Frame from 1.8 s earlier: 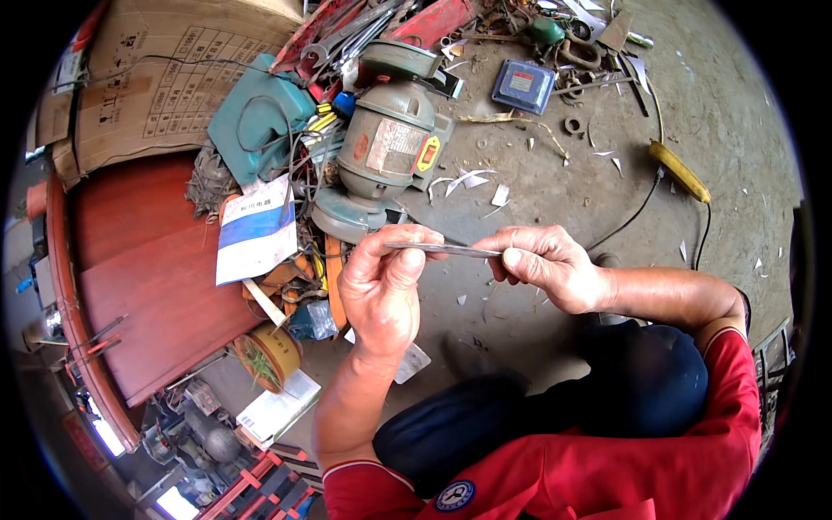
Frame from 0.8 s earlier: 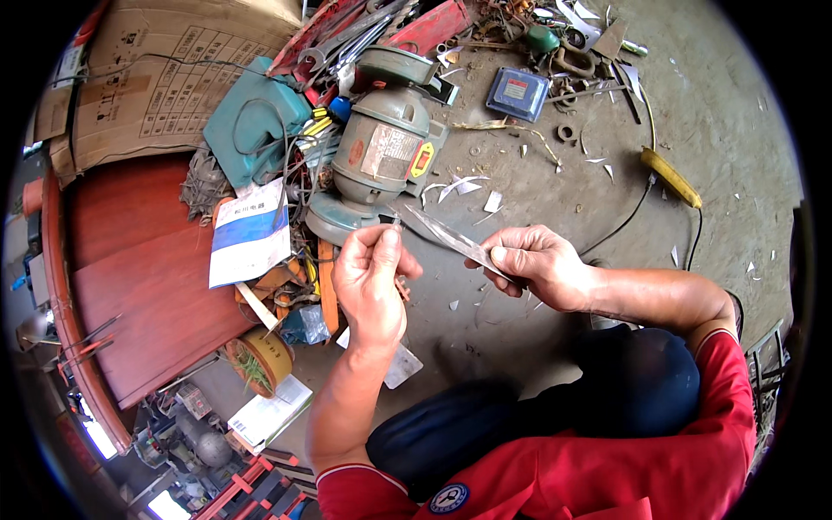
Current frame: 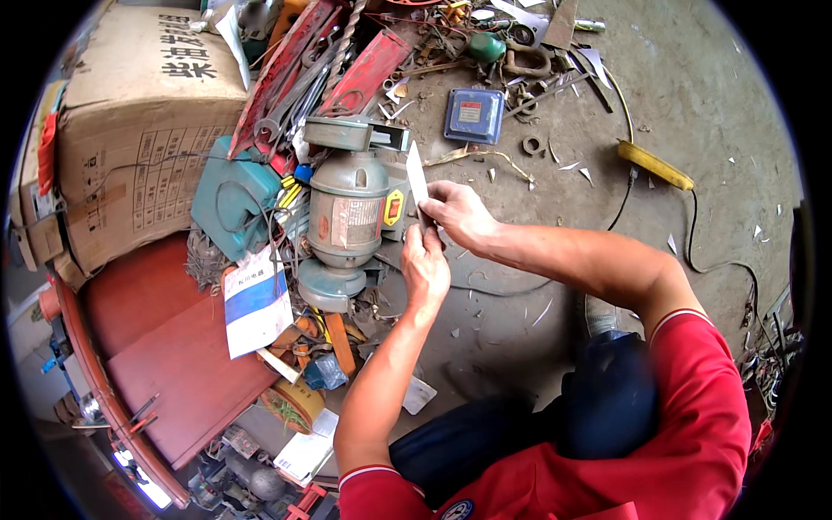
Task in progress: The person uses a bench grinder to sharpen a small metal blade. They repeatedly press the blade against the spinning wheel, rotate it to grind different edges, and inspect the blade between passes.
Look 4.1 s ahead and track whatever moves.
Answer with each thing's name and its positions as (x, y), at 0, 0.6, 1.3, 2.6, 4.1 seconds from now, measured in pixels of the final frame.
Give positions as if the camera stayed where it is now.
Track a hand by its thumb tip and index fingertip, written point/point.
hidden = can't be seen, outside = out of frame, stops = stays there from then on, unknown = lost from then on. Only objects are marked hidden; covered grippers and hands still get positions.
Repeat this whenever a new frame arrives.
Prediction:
small pointed metal blade: (419, 186) (389, 172) (390, 152) (386, 163) (388, 182)
left hand: (430, 226)/(435, 234) (403, 205)/(399, 208) (394, 179)/(395, 191) (389, 197)/(395, 204) (415, 218)/(403, 219)
right hand: (422, 202)/(418, 199) (394, 187)/(396, 160) (390, 172)/(395, 156) (387, 190)/(397, 158) (391, 209)/(392, 177)

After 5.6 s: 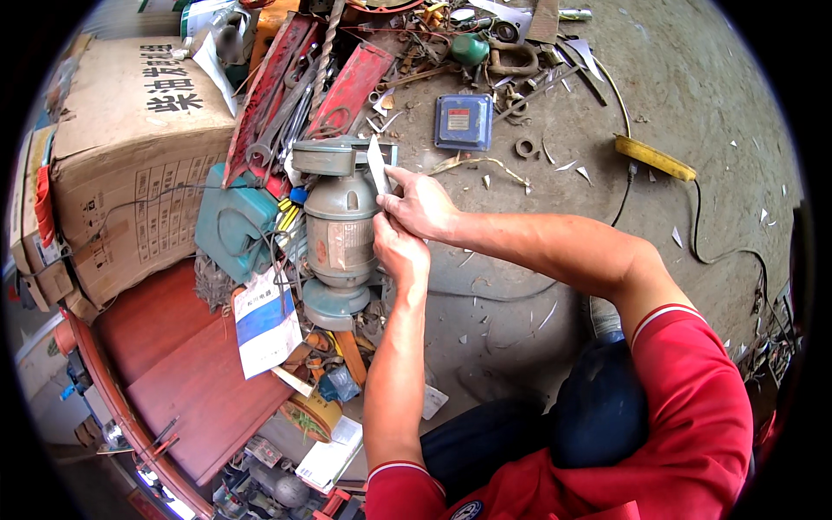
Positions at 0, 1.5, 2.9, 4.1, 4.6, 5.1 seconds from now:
small pointed metal blade: (380, 178) (380, 169) (381, 202) (376, 169) (377, 166) (478, 176)
left hand: (395, 207)/(397, 211) (382, 199)/(389, 205) (395, 231)/(399, 236) (385, 199)/(390, 206) (386, 195)/(394, 204) (481, 277)/(481, 280)
right hand: (383, 199)/(384, 169) (382, 190)/(389, 166) (391, 224)/(383, 201) (381, 190)/(383, 175) (384, 188)/(386, 171) (488, 203)/(493, 203)

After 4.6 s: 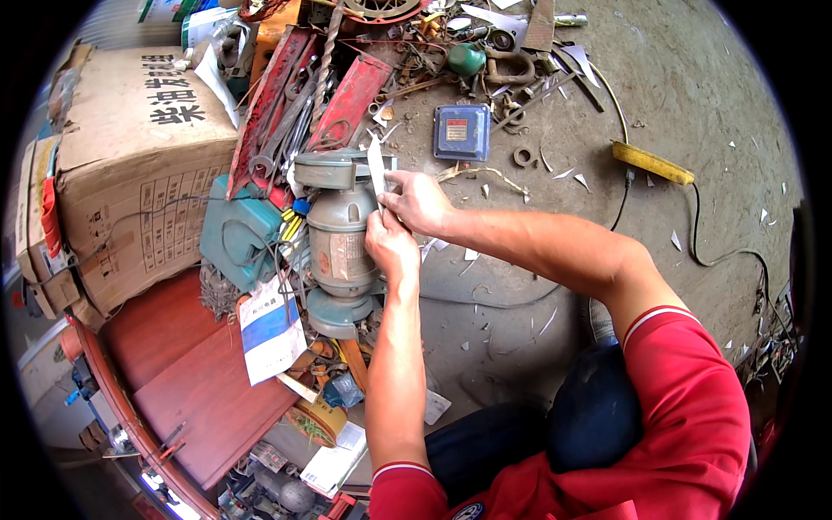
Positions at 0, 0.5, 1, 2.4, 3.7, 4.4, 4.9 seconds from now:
small pointed metal blade: (377, 178) (474, 187) (426, 273) (402, 283) (399, 290) (445, 254) (439, 267)
left hand: (386, 206)/(394, 215) (480, 285)/(480, 288) (446, 288)/(448, 278) (363, 288)/(381, 288) (366, 292)/(380, 272) (422, 283)/(425, 276) (434, 286)/(433, 276)
right hand: (384, 200)/(385, 182) (485, 214)/(490, 213) (467, 280)/(453, 263) (447, 287)/(457, 299) (445, 303)/(448, 305) (450, 285)/(450, 287) (449, 297)/(453, 305)

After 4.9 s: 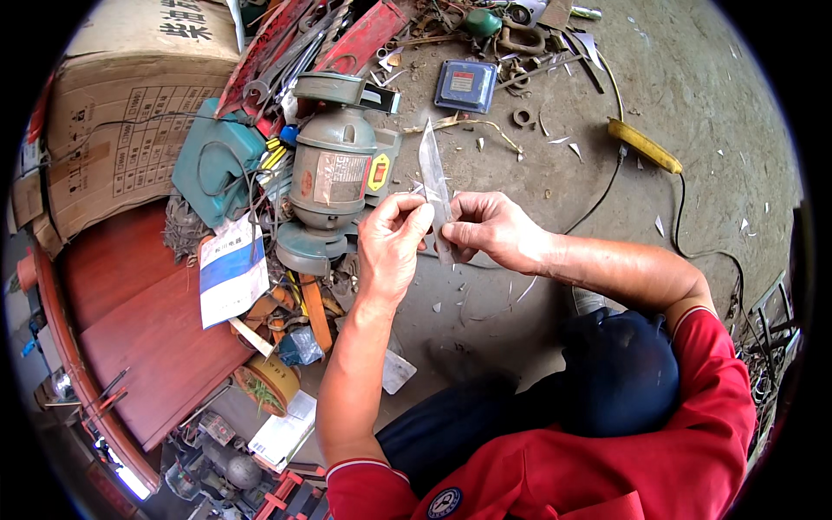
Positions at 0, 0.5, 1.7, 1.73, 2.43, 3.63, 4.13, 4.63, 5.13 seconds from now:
small pointed metal blade: (435, 192) (443, 196) (437, 202) (437, 202) (433, 206) (439, 199) (440, 199) (449, 175) (444, 191)
left hand: (428, 211)/(427, 203) (436, 214)/(437, 209) (380, 195)/(397, 199) (381, 195)/(398, 198) (376, 194)/(390, 196) (420, 203)/(423, 200) (419, 202)/(426, 201) (448, 227)/(437, 233) (433, 256)/(422, 271)
right hand: (443, 224)/(445, 236) (452, 212)/(448, 223) (451, 222)/(450, 209) (451, 221)/(451, 209) (449, 224)/(444, 216) (450, 210)/(432, 222) (449, 208)/(435, 217) (450, 204)/(442, 210) (438, 232)/(418, 219)

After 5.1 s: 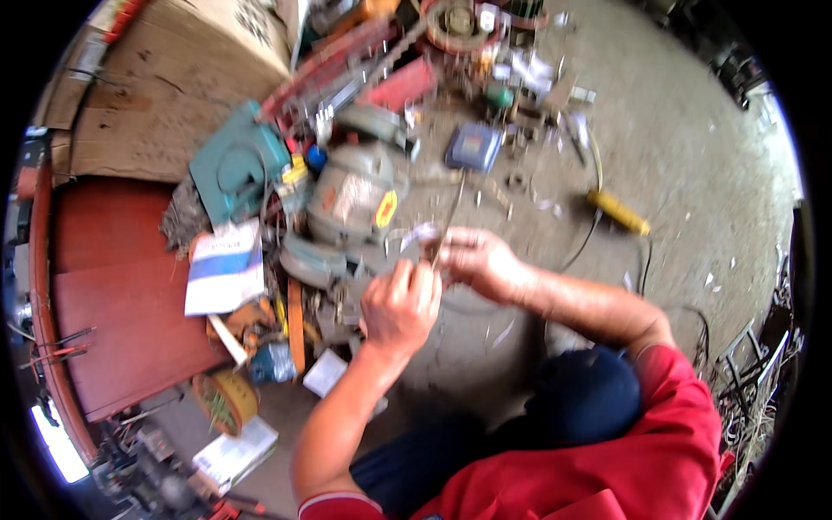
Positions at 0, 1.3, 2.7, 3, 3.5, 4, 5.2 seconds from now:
small pointed metal blade: (449, 221) (362, 279) (353, 265) (354, 264) (355, 260) (419, 185) (408, 147)
left hand: (432, 274)/(421, 285) (359, 309)/(367, 319) (342, 292)/(348, 282) (344, 292)/(349, 280) (348, 290)/(353, 286) (407, 224)/(413, 233) (403, 180)/(409, 182)
right hand: (439, 254)/(420, 245) (364, 281)/(371, 282) (349, 272)/(351, 278) (351, 273)/(354, 277) (354, 270)/(359, 276) (417, 191)/(418, 195) (406, 147)/(410, 155)

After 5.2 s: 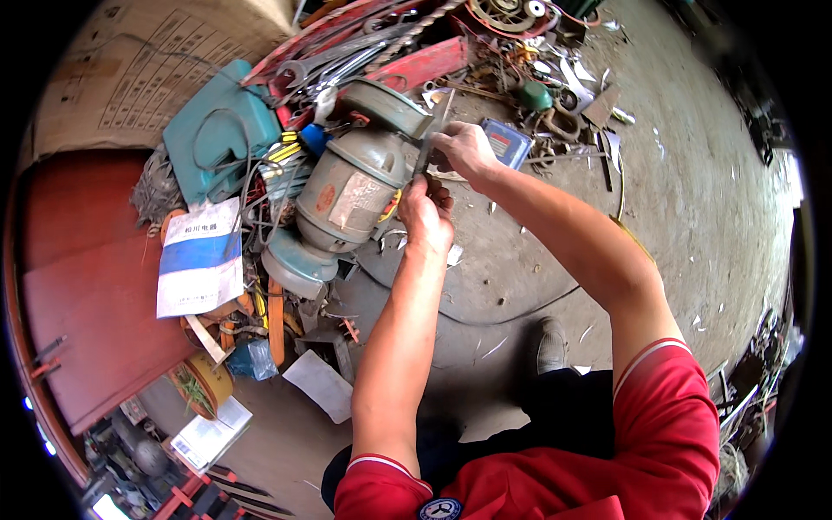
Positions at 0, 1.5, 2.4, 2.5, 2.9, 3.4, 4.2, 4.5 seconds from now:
small pointed metal blade: (432, 136) (434, 136) (435, 112) (436, 109) (425, 103) (452, 120) (532, 145) (513, 138)
left hand: (420, 174)/(426, 178) (424, 171)/(433, 174) (422, 151)/(429, 155) (420, 149)/(427, 152) (410, 138)/(421, 141) (433, 160)/(436, 167) (486, 217)/(489, 220) (476, 202)/(469, 206)
right hand: (430, 137)/(433, 146) (437, 135)/(436, 144) (435, 116)/(432, 122) (433, 113)/(430, 117) (429, 103)/(429, 105) (453, 120)/(447, 127) (528, 172)/(493, 168) (511, 155)/(494, 155)

